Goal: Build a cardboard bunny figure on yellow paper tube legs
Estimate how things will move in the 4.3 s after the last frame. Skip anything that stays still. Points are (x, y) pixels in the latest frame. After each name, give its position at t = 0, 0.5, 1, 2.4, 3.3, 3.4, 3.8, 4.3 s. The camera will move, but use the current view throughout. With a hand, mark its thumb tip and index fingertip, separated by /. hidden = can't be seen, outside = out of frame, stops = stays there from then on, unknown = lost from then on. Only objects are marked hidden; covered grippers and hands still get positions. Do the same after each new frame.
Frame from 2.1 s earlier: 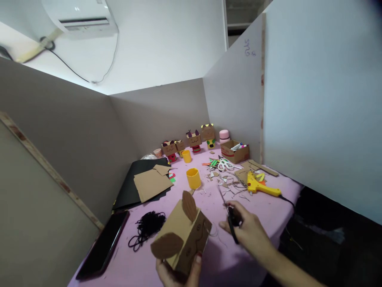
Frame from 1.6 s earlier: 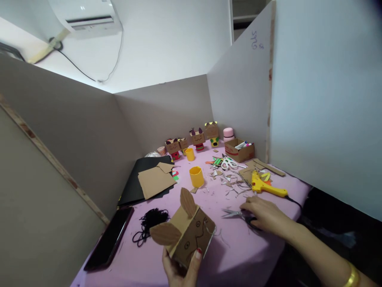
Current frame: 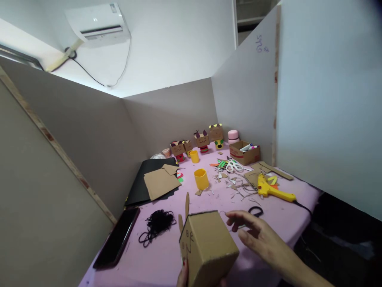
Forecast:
cardboard bunny head: hidden (215, 249) (202, 244) (203, 232) (203, 233) (203, 233) (202, 227) (203, 238)
right hand: (234, 230)/(224, 217) (242, 258)/(223, 216) (237, 239)/(228, 222) (220, 251)/(208, 207) (224, 253)/(208, 216) (224, 253)/(208, 218) (220, 250)/(210, 209) (221, 269)/(213, 209)

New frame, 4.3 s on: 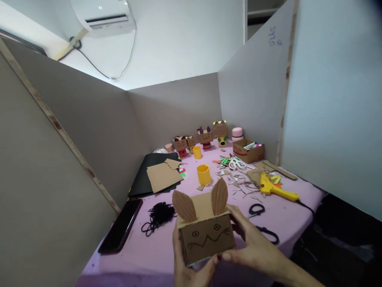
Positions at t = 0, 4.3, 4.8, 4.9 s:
cardboard bunny head: (205, 230) (174, 166) (191, 155) (192, 153)
left hand: (215, 249)/(180, 219) (176, 173)/(166, 166) (192, 161)/(181, 151) (193, 158)/(183, 150)

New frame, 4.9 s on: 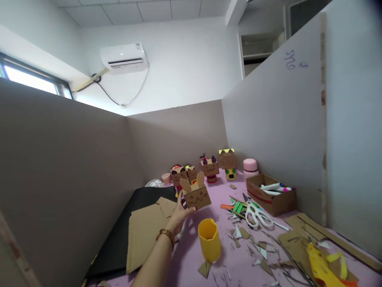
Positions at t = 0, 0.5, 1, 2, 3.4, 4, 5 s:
cardboard bunny head: (196, 196) (191, 183) (166, 186) (177, 194) (169, 216) (176, 222) (175, 228)
white-handled scissors: (257, 214) (257, 214) (257, 214) (257, 214) (257, 214) (257, 214) (263, 194)
left hand: (197, 207)/(184, 189) (190, 196)/(177, 173) (165, 200)/(152, 178) (173, 210)/(167, 190) (169, 227)/(163, 217) (176, 232)/(166, 220) (179, 241)/(165, 225)

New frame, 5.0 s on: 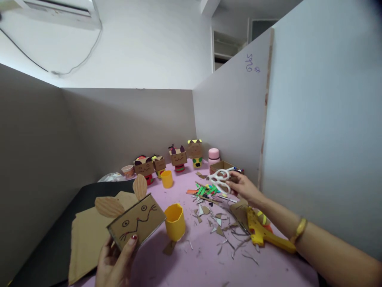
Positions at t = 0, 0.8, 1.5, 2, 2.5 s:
cardboard bunny head: (136, 222) (136, 222) (146, 227) (145, 207) (166, 218)
yellow paper tube: (175, 222) (175, 222) (175, 222) (178, 223) (198, 286)
left hand: (140, 235)/(123, 222) (135, 233)/(123, 223) (141, 239)/(121, 219) (152, 218)/(126, 205) (169, 239)/(147, 215)

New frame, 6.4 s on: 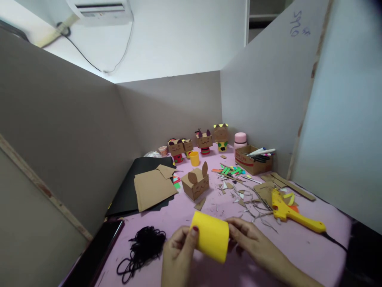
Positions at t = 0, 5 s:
cardboard bunny head: (195, 184) (224, 165)
yellow paper tube: (210, 236) (180, 184)
left hand: (200, 228)/(200, 245) (187, 189)/(167, 174)
right hand: (224, 229)/(221, 243) (224, 164)/(250, 157)

